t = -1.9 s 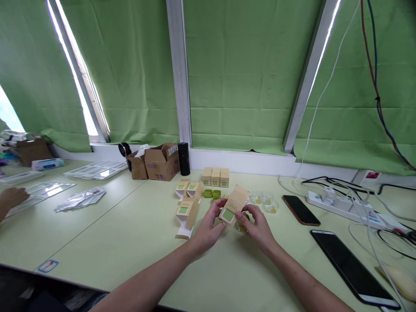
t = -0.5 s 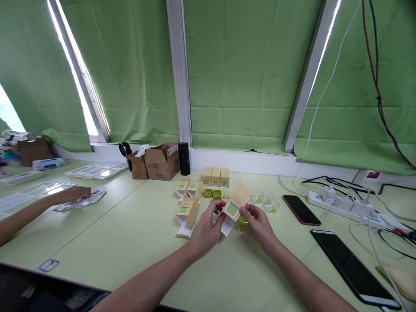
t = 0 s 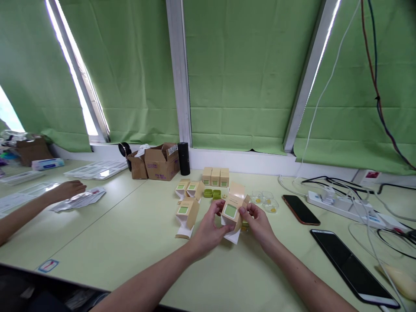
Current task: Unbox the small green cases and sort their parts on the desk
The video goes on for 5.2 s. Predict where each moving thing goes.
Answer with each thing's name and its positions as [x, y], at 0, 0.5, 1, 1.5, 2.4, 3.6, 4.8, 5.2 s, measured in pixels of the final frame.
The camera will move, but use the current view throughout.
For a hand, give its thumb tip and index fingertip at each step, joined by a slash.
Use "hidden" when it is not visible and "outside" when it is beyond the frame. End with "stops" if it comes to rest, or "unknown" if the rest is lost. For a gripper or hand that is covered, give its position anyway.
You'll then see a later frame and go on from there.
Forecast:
tan cardboard product box: [233, 211] [235, 211] [235, 212] [234, 212] [231, 218] [167, 213] [173, 211] [173, 211]
left hand: [235, 226]/[229, 205] [229, 220]/[227, 203] [227, 216]/[228, 202] [229, 214]/[227, 208] [213, 213]/[222, 218] [168, 211]/[158, 213] [224, 213]/[226, 204] [242, 230]/[244, 215]
right hand: [240, 207]/[241, 212] [241, 206]/[241, 207] [239, 207]/[240, 206] [239, 208]/[242, 209] [252, 201]/[251, 208] stops

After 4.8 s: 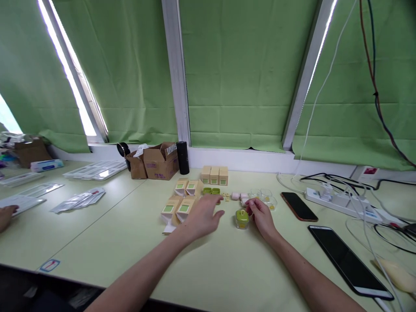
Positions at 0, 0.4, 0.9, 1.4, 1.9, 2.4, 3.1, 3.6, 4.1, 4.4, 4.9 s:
green case lid: [242, 216] [242, 217] [235, 204] [237, 204] [242, 199] [239, 201] [234, 206] [232, 209] [233, 210] [231, 207] [221, 200]
clear plastic case cup: [242, 224] [242, 225] [238, 211] [240, 208] [246, 203] [244, 205] [241, 208] [239, 210] [240, 210] [240, 208] [244, 201]
small pale green loop: [242, 212] [242, 213] [232, 198] hidden hidden hidden hidden hidden hidden hidden hidden
left hand: [222, 211]/[224, 202] [240, 227]/[242, 213] [234, 209]/[232, 201] [231, 204]/[232, 200] [228, 203]/[230, 201] [229, 202]/[231, 202] [230, 203]/[228, 203] [226, 206]/[227, 209] [227, 207]/[230, 209] [224, 204]/[226, 205] [218, 194]/[215, 199]
right hand: [249, 199]/[246, 206] [248, 199]/[246, 205] [241, 206]/[239, 205] [246, 203]/[240, 204] [251, 199]/[243, 204] [249, 201]/[245, 199] [237, 212]/[241, 196] [235, 217]/[235, 200] [235, 217]/[235, 199] [237, 217]/[237, 199] [247, 207]/[244, 208]

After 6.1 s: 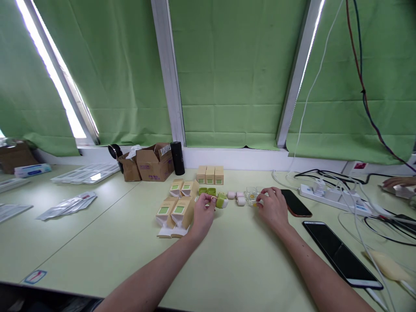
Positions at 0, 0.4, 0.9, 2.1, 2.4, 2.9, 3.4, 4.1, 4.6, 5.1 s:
green case lid: [220, 203] [220, 203] [221, 204] [236, 203] [233, 204] [228, 205] stops
white case insert: [225, 204] [225, 204] [226, 207] [241, 203] [238, 204] [233, 207] [233, 209] [231, 209] [234, 207] [235, 205]
left hand: [217, 196]/[213, 201] [218, 197]/[214, 202] [220, 202]/[214, 205] [218, 196]/[218, 207] [220, 196]/[218, 202] [230, 208]/[230, 201] [229, 210]/[231, 204] [228, 209]/[231, 205] [229, 212]/[230, 202] [233, 212]/[232, 200]
right hand: [261, 202]/[258, 202] [259, 200]/[256, 196] [236, 214]/[227, 204] [242, 202]/[238, 202] [237, 205]/[237, 202] [235, 212]/[231, 203] [233, 213]/[228, 202] [235, 212]/[227, 202] [233, 211]/[230, 204] [235, 207]/[231, 203]

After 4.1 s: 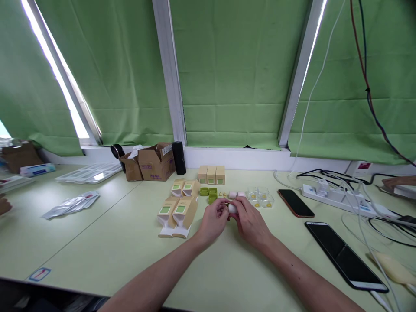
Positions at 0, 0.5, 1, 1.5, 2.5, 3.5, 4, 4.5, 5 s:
green case lid: [228, 206] [230, 206] [231, 206] [225, 200] [218, 194] [219, 195] [219, 195] [220, 195] [229, 201]
white case insert: [233, 209] [235, 207] [236, 205] [249, 196] [244, 194] [232, 200] [233, 200] [233, 201] hidden
left hand: [230, 209]/[232, 205] [231, 212]/[231, 202] [234, 212]/[233, 200] [226, 204]/[223, 193] [220, 198]/[216, 189] [220, 199]/[216, 189] [220, 199]/[216, 190] [223, 201]/[217, 191] [232, 207]/[225, 198]
right hand: [236, 212]/[228, 202] [234, 211]/[232, 203] [236, 207]/[233, 203] [254, 193]/[247, 195] [243, 198]/[246, 188] [238, 203]/[232, 199] [240, 203]/[234, 194] [240, 201]/[236, 192] [232, 209]/[233, 196]

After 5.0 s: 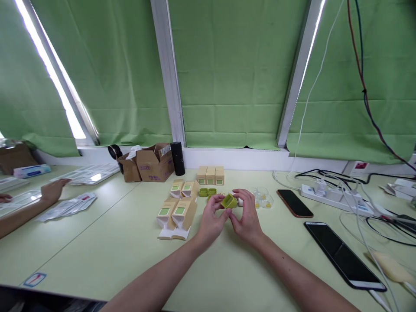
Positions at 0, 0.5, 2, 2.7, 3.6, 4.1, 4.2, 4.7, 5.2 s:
small pale green loop: hidden [236, 205] [227, 205] [226, 208] [227, 208] hidden hidden hidden hidden
left hand: [232, 208]/[224, 199] [228, 204]/[225, 200] [224, 207]/[226, 205] [223, 207]/[226, 208] [224, 208]/[226, 209] [228, 209]/[227, 200] stops

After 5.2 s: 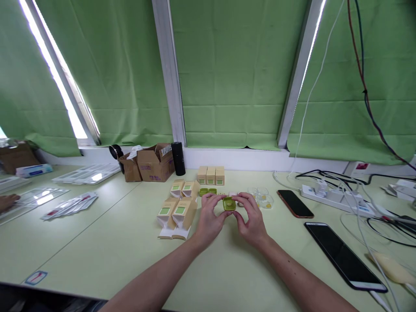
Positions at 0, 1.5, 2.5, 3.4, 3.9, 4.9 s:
green case lid: [229, 205] [231, 210] [229, 208] [227, 207] [216, 197] [209, 190]
small pale green loop: hidden hidden hidden [229, 207] [228, 205] [220, 200]
left hand: [229, 210]/[227, 197] [230, 213]/[233, 201] [227, 212]/[231, 200] [224, 210]/[228, 199] [217, 203]/[215, 191] [211, 196]/[206, 185]
right hand: [237, 211]/[232, 199] [238, 207]/[233, 212] [236, 208]/[232, 213] [235, 209]/[232, 213] [236, 208]/[231, 212] [222, 198]/[220, 201]

